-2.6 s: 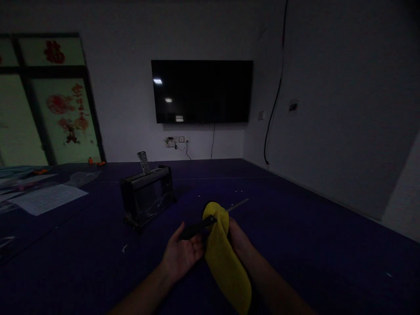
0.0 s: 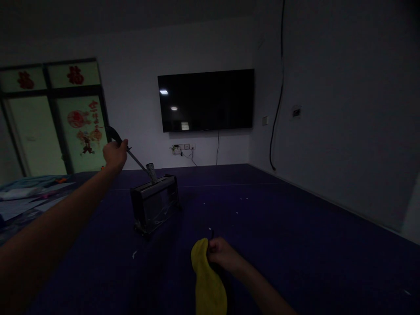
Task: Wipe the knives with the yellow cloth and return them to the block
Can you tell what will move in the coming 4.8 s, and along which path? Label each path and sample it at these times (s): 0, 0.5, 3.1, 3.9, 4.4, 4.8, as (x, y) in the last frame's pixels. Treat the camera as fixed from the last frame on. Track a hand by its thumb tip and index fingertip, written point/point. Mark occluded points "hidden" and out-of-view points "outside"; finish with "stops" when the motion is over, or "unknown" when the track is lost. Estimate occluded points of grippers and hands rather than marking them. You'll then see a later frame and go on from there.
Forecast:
black-handled knife: (129, 151) (129, 152) (153, 169) stops
yellow and grey cloth: (209, 278) (209, 277) (211, 281) (204, 280) (202, 279) (200, 282)
right hand: (203, 262)/(200, 262) (204, 262)/(200, 262) (204, 266)/(200, 265) (207, 247)/(198, 242) stops

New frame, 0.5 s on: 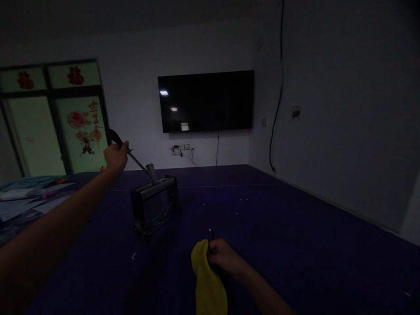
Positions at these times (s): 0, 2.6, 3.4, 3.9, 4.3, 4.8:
black-handled knife: (129, 153) (153, 170) (153, 170) (153, 169) (152, 169) (164, 162)
yellow and grey cloth: (209, 279) (211, 283) (204, 282) (202, 281) stops
black knife block with clear sides: (156, 206) (156, 206) (156, 206) (155, 203) (155, 203) (164, 199)
right hand: (204, 264)/(200, 263) (204, 268)/(200, 267) (207, 249)/(198, 244) (205, 250)/(197, 248) (205, 248)/(197, 245) (210, 219)/(211, 207)

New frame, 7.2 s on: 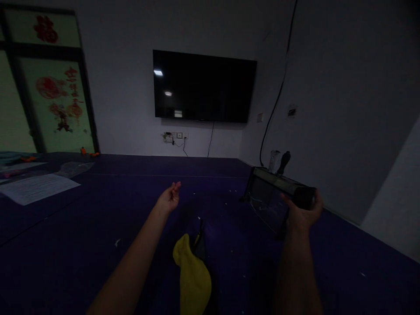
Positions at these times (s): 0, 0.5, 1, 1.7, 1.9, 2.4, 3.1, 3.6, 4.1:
left hand: (175, 186)/(177, 181) (165, 187)/(176, 179) (172, 193)/(190, 191) (165, 213)/(187, 211) (164, 214)/(185, 211) (163, 212)/(185, 210) (164, 213)/(183, 209) (162, 213)/(184, 210) (166, 214)/(184, 211)
right hand: (281, 193)/(316, 190) (277, 196)/(312, 191) (209, 206)/(202, 194) (176, 283)/(162, 261) (178, 277)/(167, 256) (172, 285)/(165, 255) (191, 236)/(192, 220) (175, 277)/(162, 253) (181, 265)/(172, 243)

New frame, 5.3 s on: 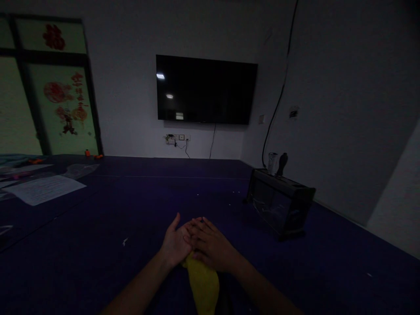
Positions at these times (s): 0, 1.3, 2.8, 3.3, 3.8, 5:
yellow and grey cloth: (204, 280) (204, 280) hidden (307, 257) stops
left hand: (183, 216)/(199, 217) (179, 214)/(195, 219) (175, 212)/(183, 223) (178, 212)/(180, 231) (223, 287)/(227, 274) (219, 297)/(224, 259)

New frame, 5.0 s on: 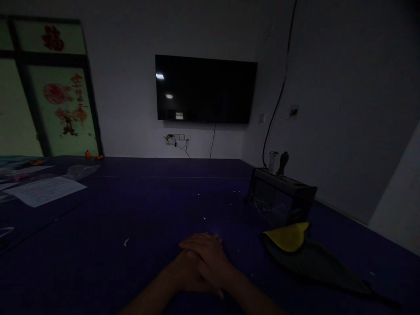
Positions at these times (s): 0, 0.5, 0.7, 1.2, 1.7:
left hand: (221, 298)/(226, 260) (224, 299)/(223, 263) (223, 293)/(221, 267) (218, 274)/(220, 256) (215, 264)/(218, 237)
right hand: (188, 253)/(177, 246) (193, 244)/(188, 255) (193, 244)/(197, 260) (205, 222)/(192, 244) (212, 221)/(186, 240)

